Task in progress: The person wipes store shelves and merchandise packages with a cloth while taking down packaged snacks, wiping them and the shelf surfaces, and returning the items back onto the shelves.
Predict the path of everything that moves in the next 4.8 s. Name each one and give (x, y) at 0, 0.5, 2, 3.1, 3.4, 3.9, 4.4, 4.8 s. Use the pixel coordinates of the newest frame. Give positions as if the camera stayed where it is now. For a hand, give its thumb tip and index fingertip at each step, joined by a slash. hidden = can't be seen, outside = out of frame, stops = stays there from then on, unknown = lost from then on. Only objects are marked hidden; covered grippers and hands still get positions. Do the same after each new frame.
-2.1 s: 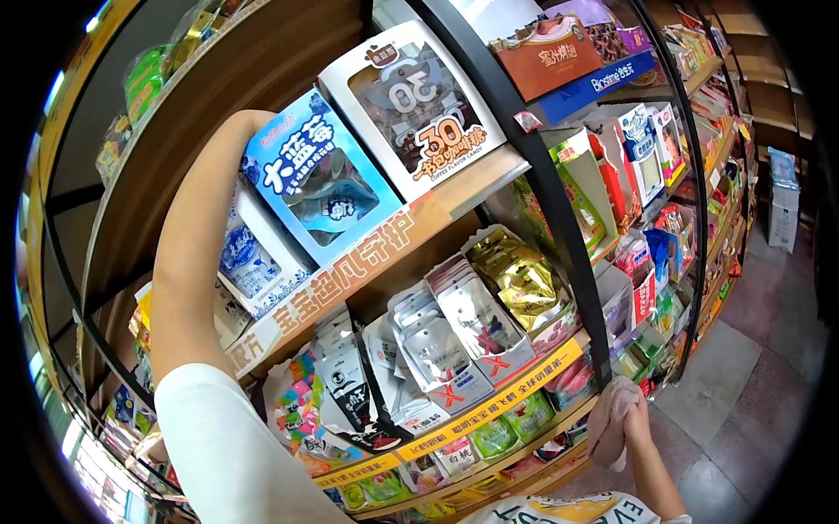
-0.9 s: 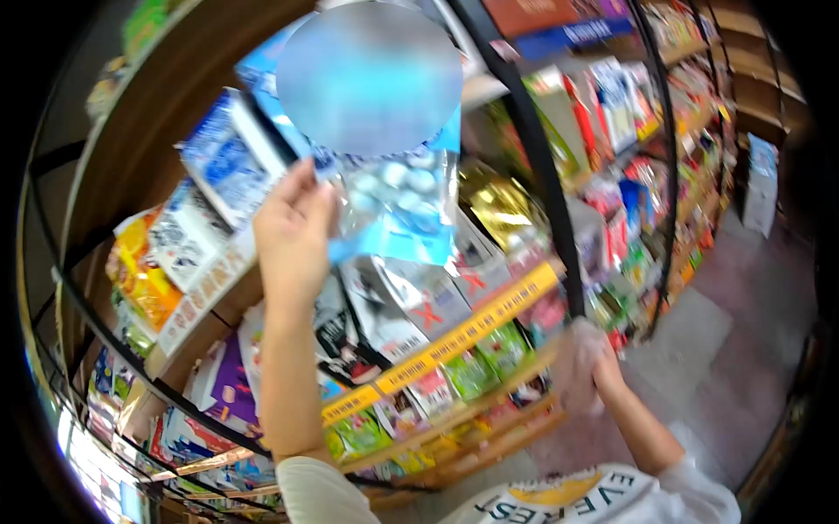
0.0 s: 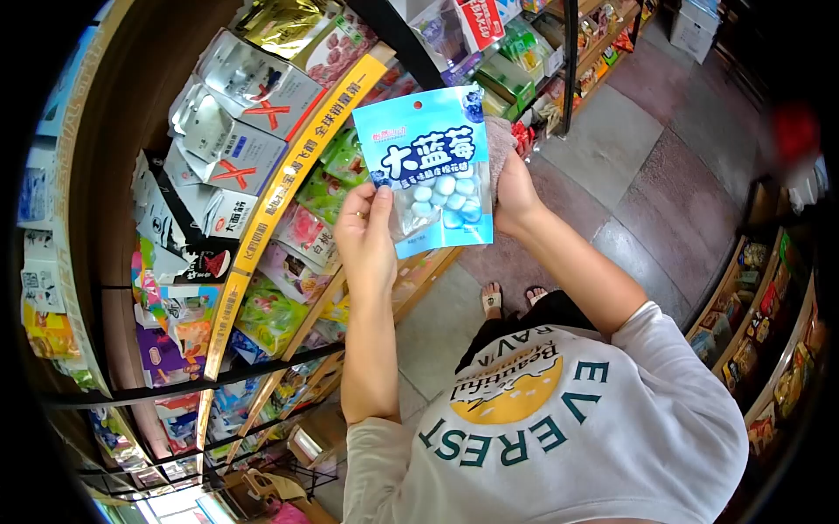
gray-pink cleaning cloth: (498, 147) (512, 126) (456, 230) (509, 100) (423, 150) (427, 90) (471, 98) (478, 86)
light blue blueberry candy pouch: (427, 170) (414, 175) (420, 179) (404, 190) (430, 189) (173, 133) hidden hidden
left hand: (382, 190)/(385, 184) (380, 190)/(390, 191) (380, 204)/(415, 177) (340, 200)/(380, 165) (382, 202)/(416, 164) (162, 158)/(159, 158) unknown
right hand: (487, 135)/(448, 132) (492, 146)/(478, 111) (471, 256)/(453, 220) (497, 141)/(544, 51) (411, 193)/(417, 119) (419, 99)/(426, 48) (468, 85)/(475, 54) (467, 88)/(475, 60)

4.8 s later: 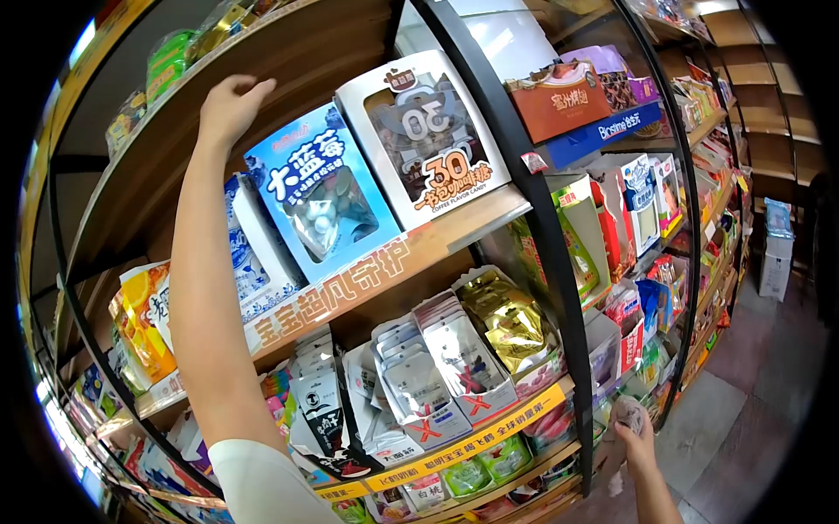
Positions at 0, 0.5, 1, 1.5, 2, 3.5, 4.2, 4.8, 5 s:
gray-pink cleaning cloth: (624, 426) (634, 436) (627, 441) (516, 156) (400, 144) (557, 305) (502, 328) (463, 260) (469, 304)
left hand: (277, 77)/(259, 80) (427, 87)/(404, 37) (410, 119)/(379, 110) (390, 82)/(388, 103) (368, 137)/(362, 134) (360, 149)/(345, 126) (525, 379)/(521, 371) stops
right hand: (617, 427)/(627, 403) (631, 437)/(643, 415) (624, 440)/(635, 417) (509, 199)/(532, 117) (422, 157)/(411, 121) (612, 214)/(598, 175) (511, 334)/(498, 313) (474, 255)/(461, 245) (486, 308)/(471, 290)

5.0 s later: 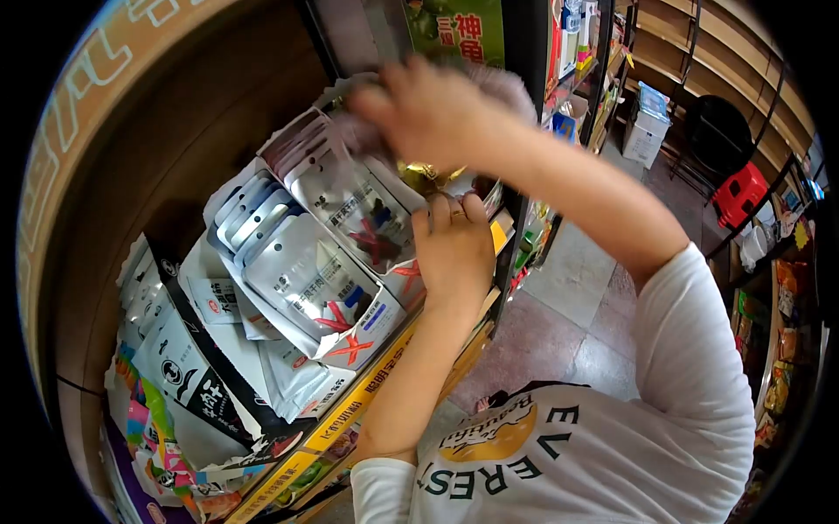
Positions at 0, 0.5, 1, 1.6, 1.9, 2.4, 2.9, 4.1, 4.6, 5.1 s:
gray-pink cleaning cloth: (361, 118) (383, 32) (623, 187) (576, 283) (548, 328) (563, 319) (571, 310) (581, 310) (582, 309) (574, 308)
gold foil plum snack pouch: (427, 174) (427, 174) (441, 158) (502, 413) (485, 462) (498, 470) (512, 467) (522, 452) (521, 449) (520, 440)
left hand: (473, 219)/(467, 214) (492, 218)/(469, 216) (442, 150)/(413, 124) (472, 453)/(467, 448) (446, 495)/(445, 482) (471, 501)/(464, 477) (495, 489)/(490, 474) (504, 465)/(499, 455) (501, 462)/(499, 452) (499, 446)/(497, 441)
right hand: (392, 120)/(363, 95) (432, 56)/(402, 9) (631, 184)/(632, 152) (577, 270)/(566, 247) (554, 302)/(533, 294) (567, 303)/(551, 286) (574, 295)/(560, 279) (584, 295)/(571, 278) (583, 293)/(571, 277) (579, 295)/(564, 276)

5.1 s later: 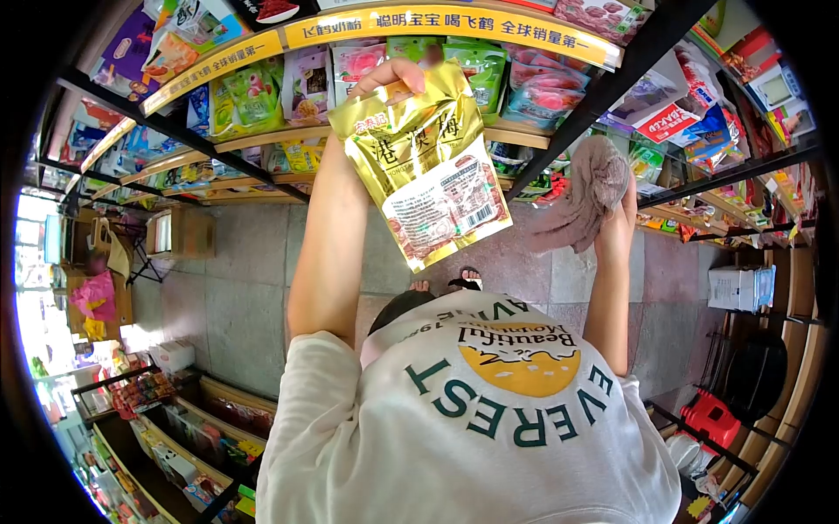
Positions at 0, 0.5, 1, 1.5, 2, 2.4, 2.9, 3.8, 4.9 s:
gray-pink cleaning cloth: (593, 189) (574, 145) (569, 148) (571, 149) (572, 149) (574, 150) (472, 134) (617, 168) (677, 109)
gold foil plum snack pouch: (423, 168) (423, 170) hidden hidden hidden (424, 172) (402, 106) (532, 89) outside
left hand: (403, 89)/(409, 91) (420, 94)/(419, 95) unknown
right hand: (608, 180)/(614, 156) (591, 145)/(599, 92) (581, 150)/(591, 92) unknown

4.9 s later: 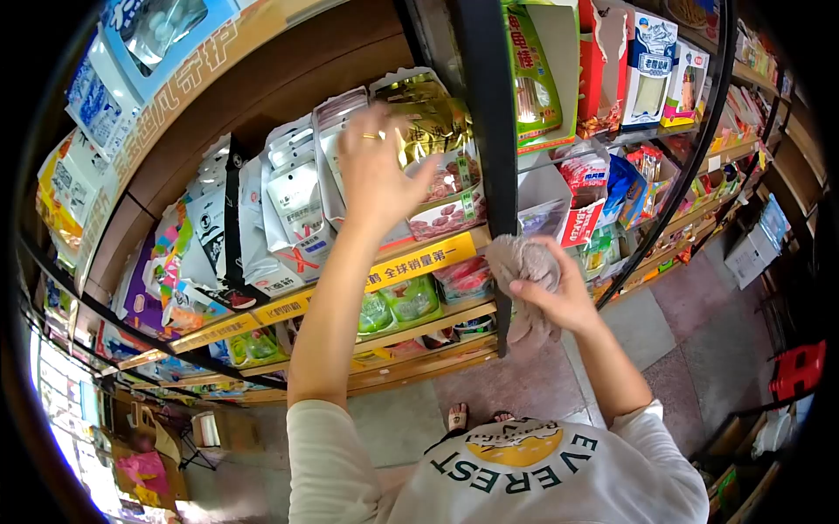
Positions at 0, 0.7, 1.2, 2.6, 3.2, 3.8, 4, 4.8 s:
gray-pink cleaning cloth: (524, 278) (392, 132) (436, 102) (406, 137) (406, 145) (398, 118) (398, 93) (334, 70)
left hand: (430, 155)/(406, 122) (437, 216)/(426, 205) (441, 214)/(428, 202) (394, 249)/(368, 232) (301, 178)/(301, 171) (378, 236)/(376, 224) (385, 241)/(375, 228) (389, 236)/(371, 222)
right hand: (515, 286)/(522, 247) (409, 142)/(395, 122) (396, 56)/(395, 34) (352, 103)/(341, 99) (367, 204)/(366, 201) (356, 169)/(359, 168) (344, 131)/(347, 130) (339, 81)/(338, 75)

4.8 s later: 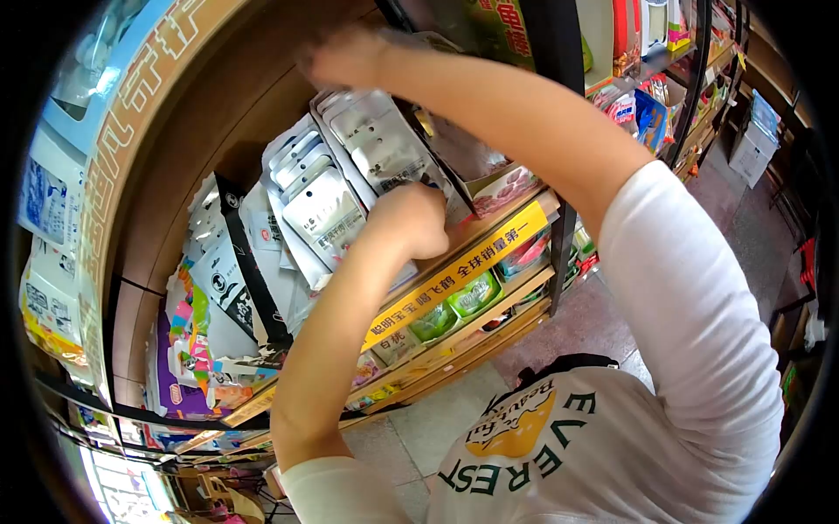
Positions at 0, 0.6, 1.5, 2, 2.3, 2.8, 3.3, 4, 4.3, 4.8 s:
gray-pink cleaning cloth: (321, 58) (606, 87) (373, 445) (425, 479) (429, 506) (423, 513) (428, 516) (439, 513) (443, 509) (448, 504)
blue and white jerky pouch: hidden (383, 157) (353, 425) outside outside outside outside outside outside outside
left hand: (454, 230)/(424, 221) (371, 154)/(361, 140) (319, 417)/(321, 393) outside/(324, 523) outside outside outside outside (321, 521)/(329, 523) (324, 519)/outside
right hand: (331, 68)/(327, 63) (635, 91)/(634, 48) (413, 447)/(375, 444) (435, 479)/(415, 469) (438, 507)/(419, 498) (438, 517)/(418, 511) (444, 518)/(423, 512) (454, 515)/(433, 508) (458, 511)/(439, 504) (461, 506)/(443, 498)

